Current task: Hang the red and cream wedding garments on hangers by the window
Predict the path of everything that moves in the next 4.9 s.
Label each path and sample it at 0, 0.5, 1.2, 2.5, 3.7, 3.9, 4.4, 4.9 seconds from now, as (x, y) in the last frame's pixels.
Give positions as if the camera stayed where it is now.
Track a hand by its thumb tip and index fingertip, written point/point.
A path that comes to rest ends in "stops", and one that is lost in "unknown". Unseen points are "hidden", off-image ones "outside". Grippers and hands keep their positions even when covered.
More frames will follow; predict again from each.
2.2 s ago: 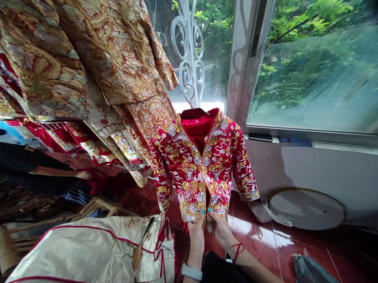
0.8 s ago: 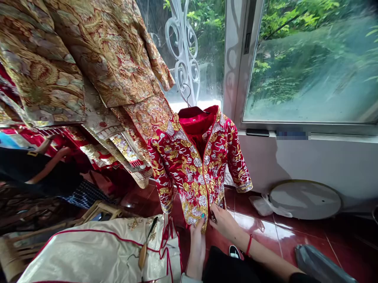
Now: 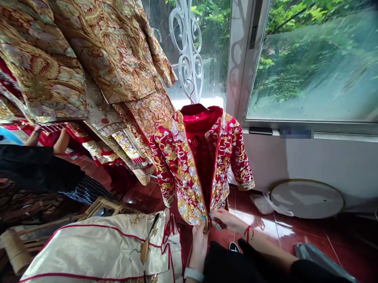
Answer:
red embroidered jacket: (200, 164) (199, 163) (199, 162) (200, 161) (197, 157) (197, 153) (199, 150) (195, 152)
left hand: (206, 218)/(203, 218) (204, 210)/(202, 210) (202, 183)/(190, 159) (200, 158)/(194, 147) (181, 154)/(165, 146) (157, 124)/(156, 121) (165, 133)/(156, 130) (150, 140)/(146, 137)
right hand: (208, 214)/(214, 220) (205, 196)/(209, 202) (201, 187)/(205, 191) (201, 148)/(206, 151) (214, 116)/(215, 116) (221, 114)/(219, 119) (221, 115)/(218, 108) (228, 115)/(223, 114)

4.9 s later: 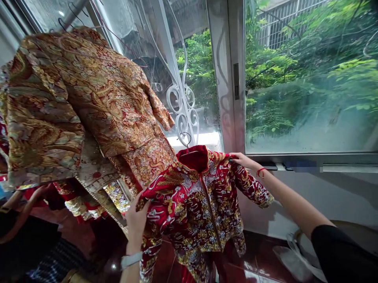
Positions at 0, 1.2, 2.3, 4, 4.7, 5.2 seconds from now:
red embroidered jacket: (201, 203) (204, 206) (193, 197) (204, 203) stops
left hand: (148, 198)/(144, 192) (177, 178)/(164, 169) (203, 219)/(198, 205) unknown
right hand: (232, 159)/(226, 157) (208, 166)/(212, 150) (209, 217)/(204, 197) outside outside (225, 217)/(215, 206)

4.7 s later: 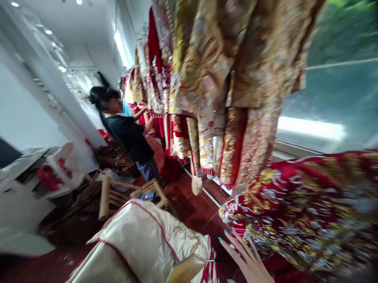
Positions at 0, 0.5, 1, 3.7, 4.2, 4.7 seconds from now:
cream skirt with red trim: (148, 244) hidden hidden hidden (122, 274) (123, 280)
right hand: (239, 273)/(223, 244) outside unknown

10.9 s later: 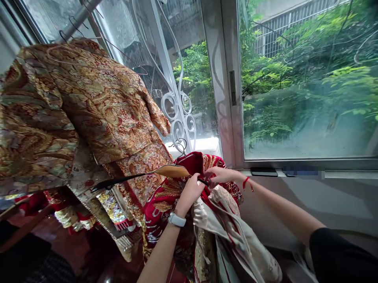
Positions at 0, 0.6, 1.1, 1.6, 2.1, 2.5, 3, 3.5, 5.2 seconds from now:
wooden hanger with black arms: (173, 171) (174, 172) (172, 169) (175, 170) (181, 168) (181, 168) (190, 167) (191, 168) (189, 170)
cream skirt with red trim: (227, 236) (231, 246) (224, 249) (227, 246) (228, 247) (226, 243) (212, 241) (211, 244) (202, 241)
left hand: (201, 183)/(201, 174) (203, 190)/(203, 178) (199, 191)/(199, 184) (199, 186)/(204, 187) (211, 178)/(211, 182) (209, 178)/(211, 181) (155, 217)/(157, 206) (136, 208)/(133, 210) (153, 195)/(155, 196)
right hand: (208, 181)/(203, 182) (260, 230)/(258, 224) (240, 213)/(238, 208) (230, 177)/(221, 174) (219, 183)/(218, 184) (218, 186)/(220, 181) (226, 174)/(215, 167) (225, 173)/(215, 168) (222, 168)/(211, 165)

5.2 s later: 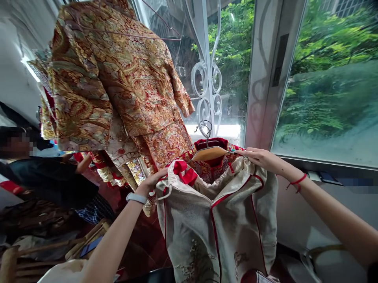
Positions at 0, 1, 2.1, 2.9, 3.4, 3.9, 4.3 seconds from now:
cream skirt with red trim: (216, 220) (220, 223) (219, 219) (223, 223) (223, 226) (225, 226) (222, 222)
left hand: (173, 170)/(174, 171) (156, 190)/(153, 181) (168, 198)/(148, 191) (153, 204)/(150, 196) (152, 206)/(152, 197) (154, 201)/(151, 181) (161, 184)/(163, 168)

